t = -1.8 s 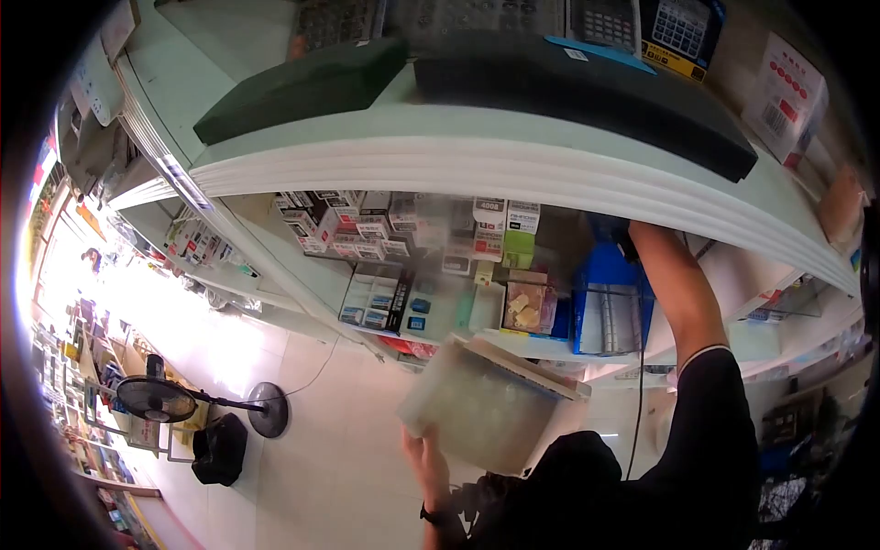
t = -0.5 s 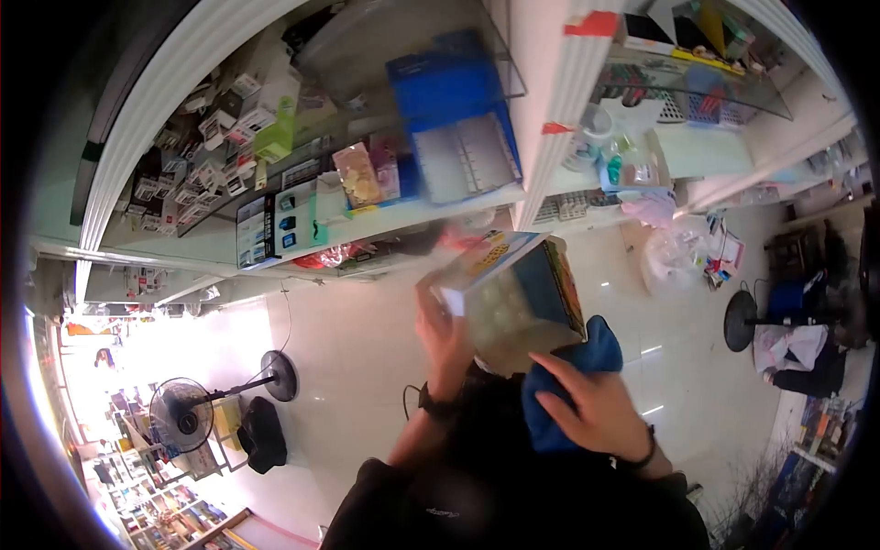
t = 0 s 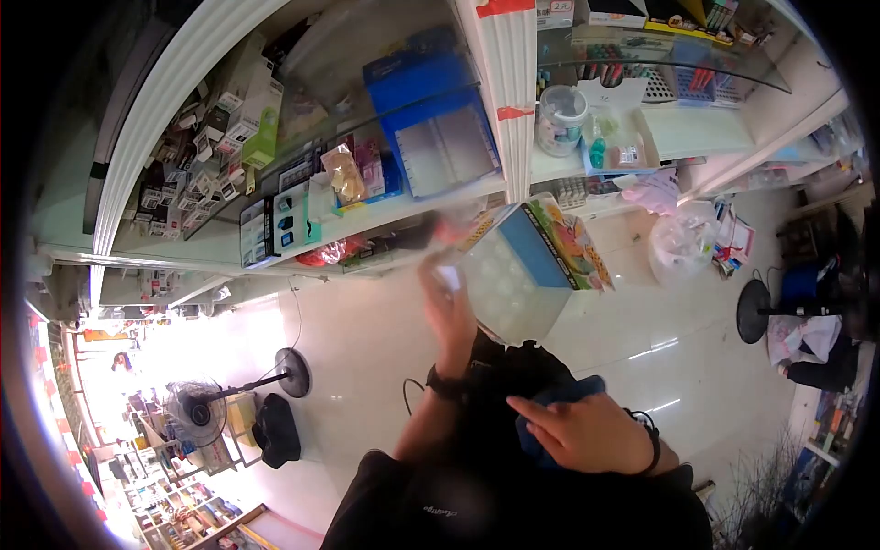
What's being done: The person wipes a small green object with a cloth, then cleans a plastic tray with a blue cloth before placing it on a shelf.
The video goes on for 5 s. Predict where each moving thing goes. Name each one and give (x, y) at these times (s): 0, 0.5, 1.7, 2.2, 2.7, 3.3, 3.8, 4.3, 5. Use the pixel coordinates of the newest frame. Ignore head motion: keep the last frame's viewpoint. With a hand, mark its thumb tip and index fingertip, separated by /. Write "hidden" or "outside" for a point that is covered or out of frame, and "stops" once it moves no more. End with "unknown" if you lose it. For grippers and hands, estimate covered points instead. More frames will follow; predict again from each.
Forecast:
colorful cardboard display box: (525, 268) (547, 293) (440, 279) (410, 265) (337, 117) (307, 79) (314, 73) stops
blue cleaning cloth: (553, 412) (522, 344) (436, 364) (466, 423) (532, 450) (487, 393) (460, 335) (434, 370) (431, 319)
clear plastic tray: (506, 294) hidden (406, 313) (445, 327) (524, 340) (471, 317) (411, 279) (416, 303) (427, 296)
left hand: (455, 268)/(440, 256) (498, 298)/(474, 264) (371, 288)/(353, 265) (346, 260)/(341, 248) (248, 141)/(254, 139) (271, 104)/(248, 120) (383, 326)/(410, 237) (405, 356)/(428, 257) (387, 303)/(450, 288)
right hand: (539, 427)/(521, 401) (512, 339)/(532, 343) (428, 335)/(442, 336) (464, 390)/(476, 391) (552, 424)/(553, 413) (480, 367)/(486, 364) (424, 348)/(439, 348) (414, 372)/(425, 365) (406, 368)/(410, 325)

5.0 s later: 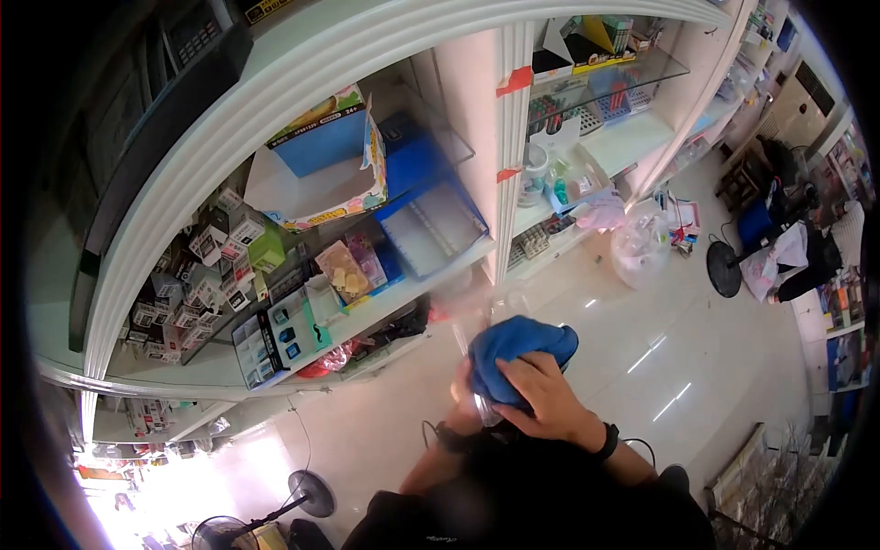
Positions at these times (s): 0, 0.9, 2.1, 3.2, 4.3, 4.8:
blue cleaning cloth: (517, 352) (522, 368) (547, 380) (579, 388) (532, 392) (538, 399)
clear plastic tray: (492, 344) (485, 346) (524, 375) (495, 374) (501, 371) (513, 366)
left hand: (465, 359)/(504, 333) (462, 381)/(488, 317) (507, 449)/(535, 340) (481, 388)/(508, 314) (476, 415)/(496, 324) (495, 425)/(510, 331)
right hand: (506, 406)/(504, 363) (523, 416)/(511, 386) (550, 413)/(541, 383) (589, 373)/(587, 373) (531, 426)/(522, 396) (530, 443)/(520, 419)

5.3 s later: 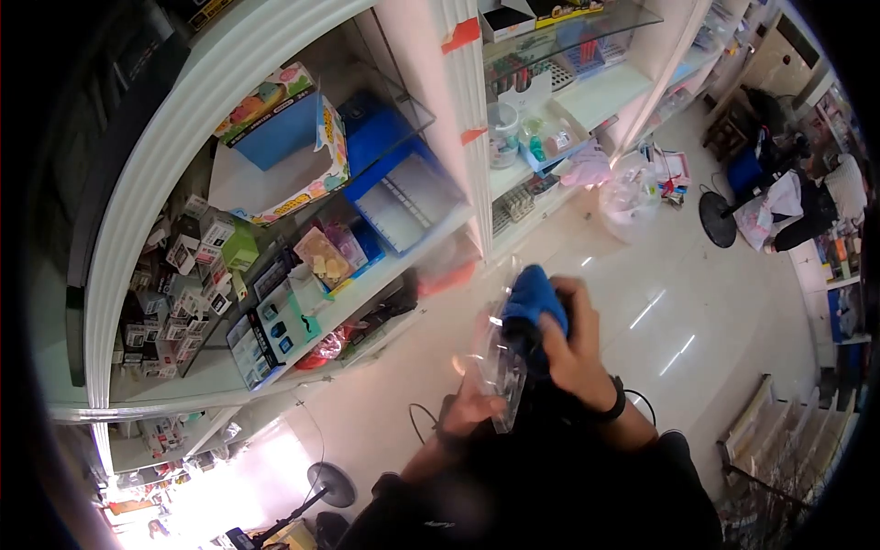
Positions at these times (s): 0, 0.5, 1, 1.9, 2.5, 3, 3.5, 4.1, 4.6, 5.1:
blue cleaning cloth: (532, 316) (500, 361) (565, 320) (535, 327) (583, 324) (541, 330) (509, 321) (554, 343) (564, 335) (558, 334)
clear plastic tray: (499, 351) (463, 328) (442, 342) (482, 361) (471, 349) (456, 342) (464, 342) (485, 328) stops
left hand: (496, 406)/(496, 309) (459, 360)/(485, 295) (409, 373)/(432, 286) (471, 434)/(480, 322) (476, 330)/(514, 306) (447, 366)/(480, 292) (429, 401)/(463, 287) (510, 401)/(482, 301) (516, 382)/(520, 323) (514, 387)/(527, 328)
right hand: (535, 326)/(543, 297) (502, 383)/(503, 344) (600, 300)/(587, 285) (523, 377)/(538, 320) (605, 327)/(579, 297) (551, 367)/(545, 327) (519, 357)/(510, 319) (566, 365)/(559, 315) (579, 352)/(550, 302) (561, 380)/(527, 311)

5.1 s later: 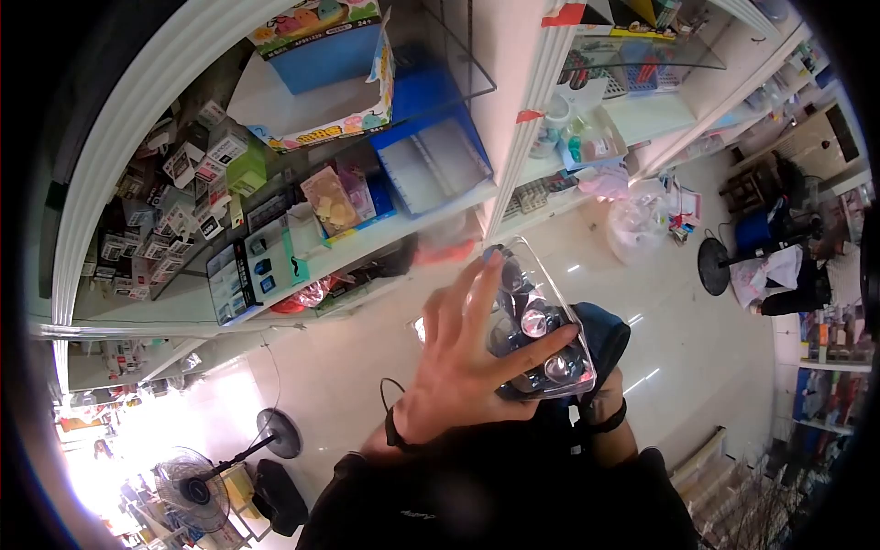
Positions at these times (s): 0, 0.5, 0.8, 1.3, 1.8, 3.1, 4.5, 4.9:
blue cleaning cloth: (584, 341) (588, 341) (593, 349) (584, 344) (575, 354) (570, 376) (556, 364) (517, 372)
clear plastic tray: (523, 323) (519, 310) (522, 320) (526, 325) (488, 331) (517, 344) (434, 317) (481, 318)
left hand: (529, 386)/(568, 329) (524, 375)/(564, 315) (531, 380)/(571, 328) (527, 383)/(565, 332) (456, 404)/(505, 300) (538, 412)/(559, 347) (427, 382)/(475, 283) (467, 382)/(498, 292)
right hand: (581, 389)/(554, 310) (565, 387)/(584, 306) (569, 393)/(572, 315) (593, 377)/(566, 310) (598, 375)/(582, 315) (574, 411)/(543, 369) (582, 398)/(567, 330) (510, 428)/(494, 407)

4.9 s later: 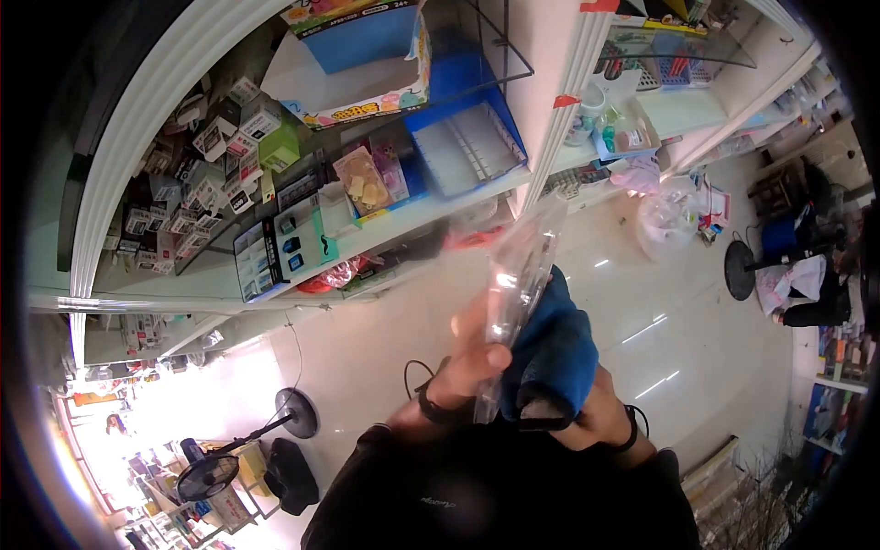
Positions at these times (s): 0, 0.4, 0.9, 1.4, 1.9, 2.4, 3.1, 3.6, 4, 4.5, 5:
blue cleaning cloth: (550, 355) (565, 356) (578, 369) (575, 362) (570, 365) (559, 360) (538, 338) (550, 356) (598, 334) (578, 311) (595, 316)
clear plastic tray: (518, 296) (526, 281) (580, 308) (584, 315) (471, 287) (461, 271) (508, 263) (521, 278) (508, 288) (546, 302) (559, 323)
left hand: (502, 359)/(535, 271) (564, 347)/(556, 244) (589, 392)/(632, 333) (596, 387)/(633, 339) (484, 368)/(501, 295) (451, 322)/(484, 248) (527, 307)/(499, 193) (508, 276)/(522, 213) (451, 302)/(522, 229) (533, 389)/(565, 276) (567, 390)/(598, 347)
right hand: (539, 412)/(525, 390) (552, 402)/(541, 370) (579, 353)/(546, 338) (583, 361)/(547, 352) (612, 363)/(561, 317) (556, 411)/(549, 376) (528, 393)/(515, 362) (551, 394)/(544, 344) (586, 372)/(590, 326) (559, 348)/(542, 324) (588, 351)/(580, 302)

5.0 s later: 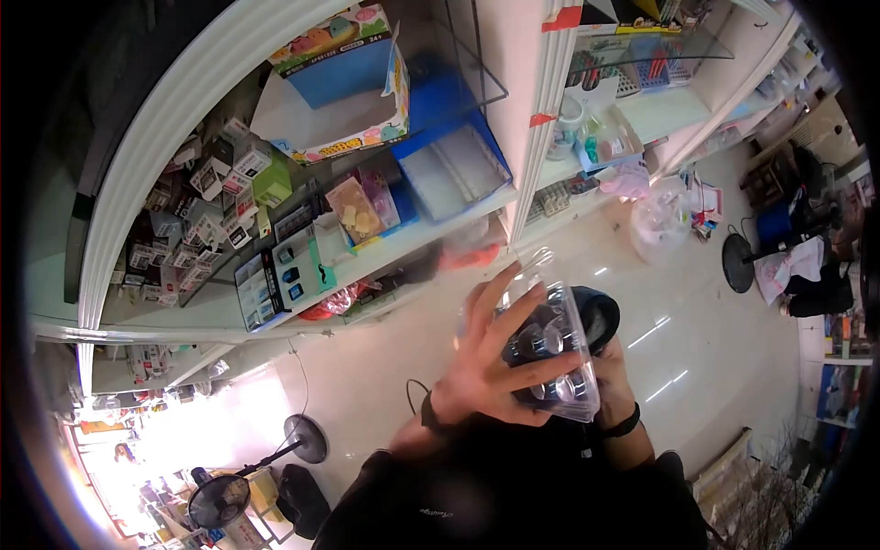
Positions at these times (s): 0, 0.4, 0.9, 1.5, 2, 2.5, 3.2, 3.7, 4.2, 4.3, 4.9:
blue cleaning cloth: (577, 327) (600, 329) (606, 341) (549, 335) (494, 322) (432, 347) (532, 371) (546, 370) (518, 427) (511, 421) (516, 343)
clear plastic tray: (539, 337) (551, 346) (557, 360) (482, 337) (345, 362) (354, 410) (457, 512) (473, 522) (409, 379) (414, 366) (472, 324)
left hand: (552, 399)/(577, 357) (557, 402)/(587, 373) (563, 410)/(599, 388) (487, 430)/(479, 314) (308, 417)/(338, 303) (331, 464)/(372, 338) outside outside/(475, 495) (372, 443)/(455, 338) (382, 432)/(453, 324) (481, 416)/(482, 297)
right hand: (572, 361)/(563, 315) (596, 367)/(585, 303) (610, 374)/(576, 310) (553, 368)/(540, 341) (513, 354)/(497, 331) (456, 376)/(415, 365) (530, 440)/(495, 405) (512, 462)/(486, 426) (497, 449)/(474, 405) (495, 449)/(472, 403) (518, 371)/(500, 346)

